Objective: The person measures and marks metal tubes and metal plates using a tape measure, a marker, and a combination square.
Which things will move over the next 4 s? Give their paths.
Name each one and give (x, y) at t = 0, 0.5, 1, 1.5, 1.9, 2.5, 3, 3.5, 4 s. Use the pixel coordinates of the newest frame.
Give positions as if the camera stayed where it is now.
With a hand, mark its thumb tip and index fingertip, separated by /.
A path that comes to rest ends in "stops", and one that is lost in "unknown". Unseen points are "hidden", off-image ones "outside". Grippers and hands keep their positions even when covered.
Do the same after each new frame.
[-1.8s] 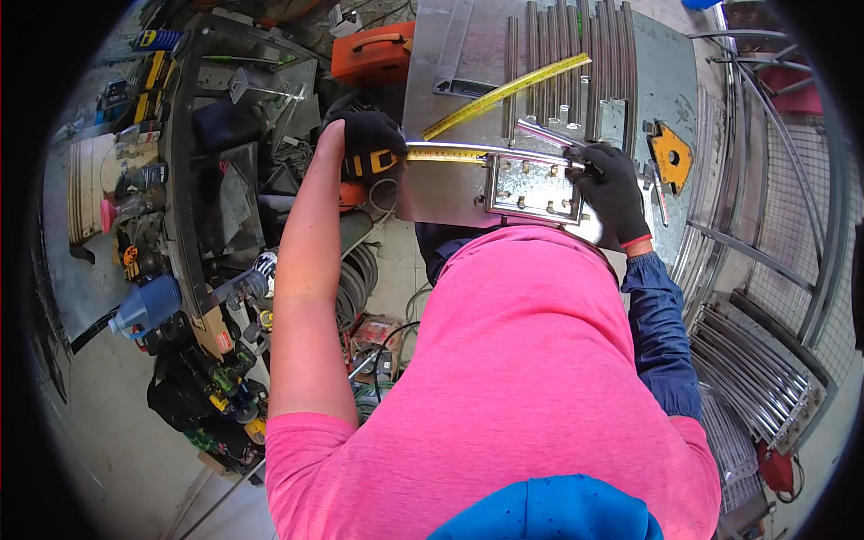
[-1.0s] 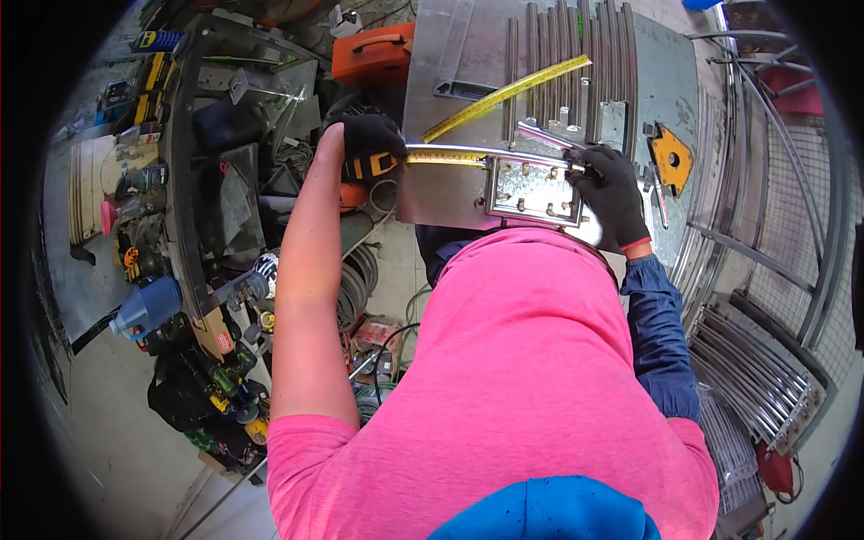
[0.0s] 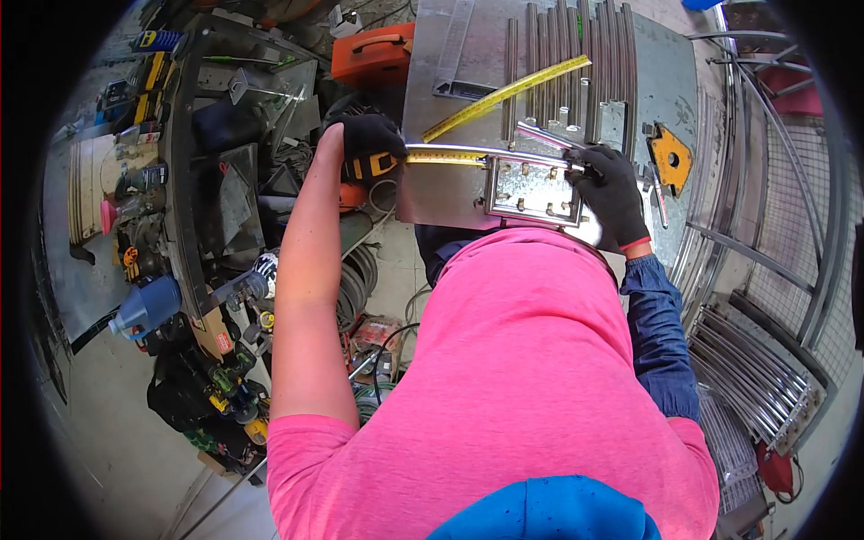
yellow and black tape measure: (371, 165) (374, 170) (403, 193) (455, 198) (460, 195) stops
left hand: (401, 154)/(395, 156) (401, 157)/(395, 155) (435, 169)/(426, 168) (485, 166)/(469, 161) stops

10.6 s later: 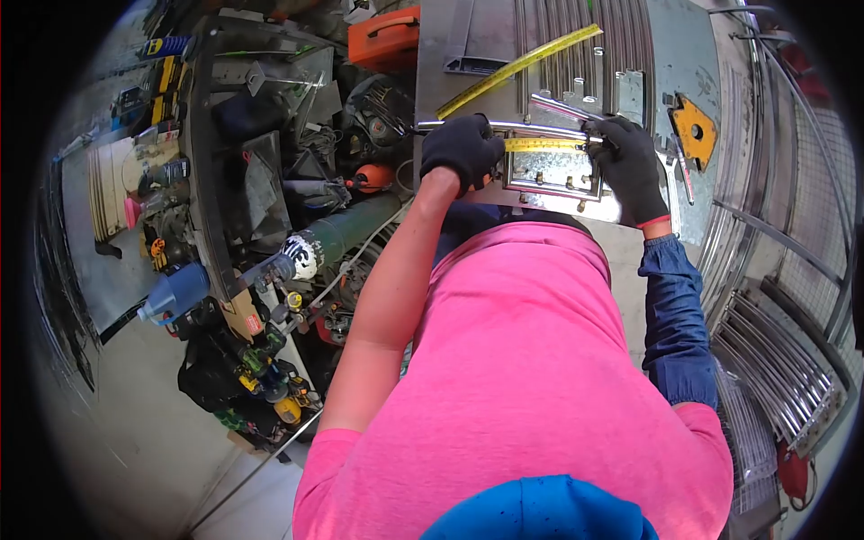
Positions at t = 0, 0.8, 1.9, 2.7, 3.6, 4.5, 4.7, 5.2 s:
yellow and black tape measure: (477, 173) (406, 161) (402, 161) (398, 159) (396, 152) (398, 158) (396, 155) (393, 149)
left hand: (500, 144)/(482, 141) (429, 137)/(422, 134) (426, 137)/(420, 138) stops

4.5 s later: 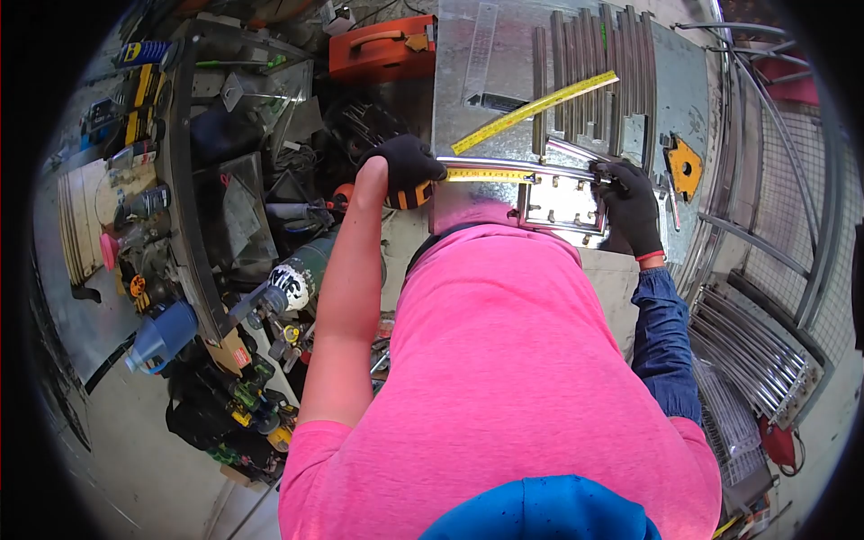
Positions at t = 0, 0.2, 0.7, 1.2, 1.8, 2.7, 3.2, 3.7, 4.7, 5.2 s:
yellow and black tape measure: (412, 193) (411, 190) (409, 184) (409, 184) (406, 184) (409, 184) (410, 181) (407, 177) (430, 230) (423, 231)
left hand: (438, 177)/(426, 174) (440, 174)/(425, 175) (439, 174)/(431, 174) (438, 172)/(425, 170) (440, 172)/(429, 175) (440, 167)/(428, 168) (409, 157)/(426, 146) (409, 144)/(424, 141) (588, 156)/(623, 146) (680, 221)/(679, 220)
right hand: (603, 192)/(602, 167) (604, 189)/(606, 165) (599, 189)/(603, 158) (599, 188)/(608, 156) (606, 190)/(613, 159) (456, 163)/(436, 173) (451, 162)/(435, 178) (443, 168)/(432, 176) (443, 199)/(444, 185) (437, 200)/(432, 196)

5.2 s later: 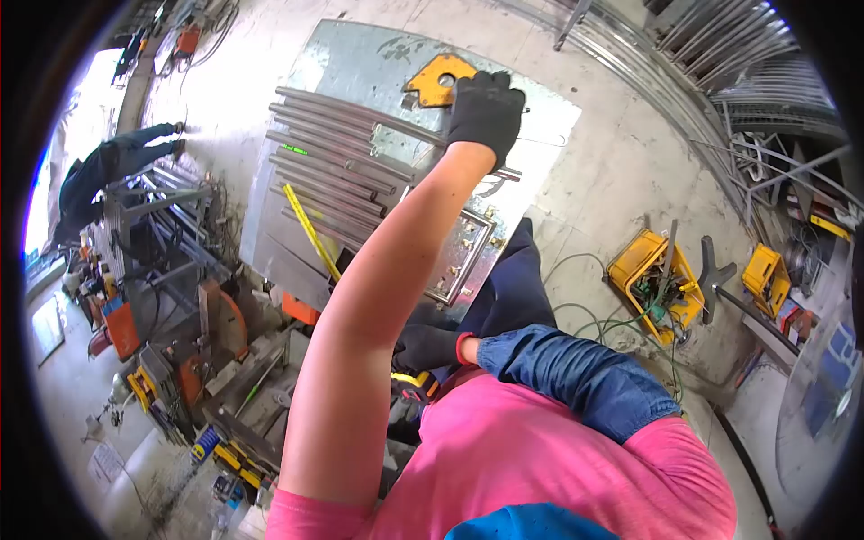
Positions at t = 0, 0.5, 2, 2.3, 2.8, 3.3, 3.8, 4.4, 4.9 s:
yellow and black tape measure: (413, 386) (415, 379) (429, 377) (396, 369) (380, 369) (365, 370) stops
white marker pen: (524, 109) (503, 111) (355, 87) (256, 259) (375, 383) (360, 384) (346, 385) stops
left hand: (508, 108)/(510, 106) (501, 105)/(502, 94) (346, 82)/(360, 68) (263, 262)/(265, 252) (388, 392)/(355, 373) (370, 389)/(347, 369) (357, 385)/(347, 366) (361, 383)/(345, 364) (364, 387)/(343, 368)
right hand: (393, 366)/(393, 361) (393, 353)/(382, 346) (391, 361)/(382, 350) (379, 343)/(389, 352) (385, 338)/(389, 343) (371, 344)/(377, 350) stops

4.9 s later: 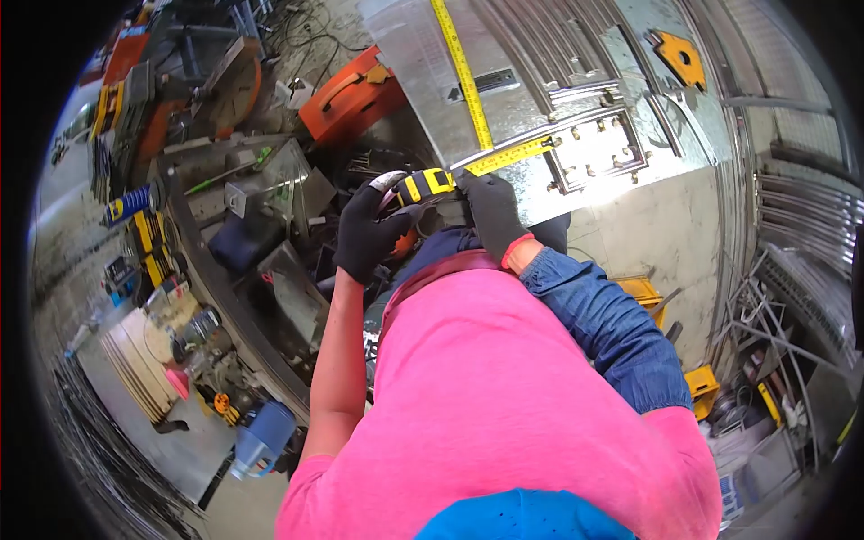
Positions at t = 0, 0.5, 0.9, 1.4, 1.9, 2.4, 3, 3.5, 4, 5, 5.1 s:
yellow and black tape measure: (424, 188) (426, 185) (435, 188) (445, 195) (449, 199) (450, 200) (449, 200) (440, 189) (434, 195) (406, 57) (433, 45)
white marker pen: (386, 200) (344, 169) (427, 141) (435, 149) (441, 151) (441, 150) (442, 152) (419, 140) (393, 157) (379, 38) (394, 22)
left hand: (413, 211)/(401, 175) (313, 156)/(336, 132) (439, 148)/(446, 137) (453, 156)/(448, 150) (454, 159)/(453, 143) (454, 158)/(451, 144) (454, 159)/(453, 141) (433, 143)/(437, 131) (392, 166)/(395, 141) (380, 31)/(399, 27) (417, 16)/(427, 13)
right hand: (461, 172)/(451, 182) (460, 176)/(459, 183) (462, 171)/(456, 186) (464, 170)/(449, 184) (464, 193)/(454, 182) (459, 181)/(460, 188) (456, 181)/(457, 187) (460, 176)/(453, 187) (460, 174)/(461, 183) (649, 146)/(666, 138) (632, 150)/(649, 142)

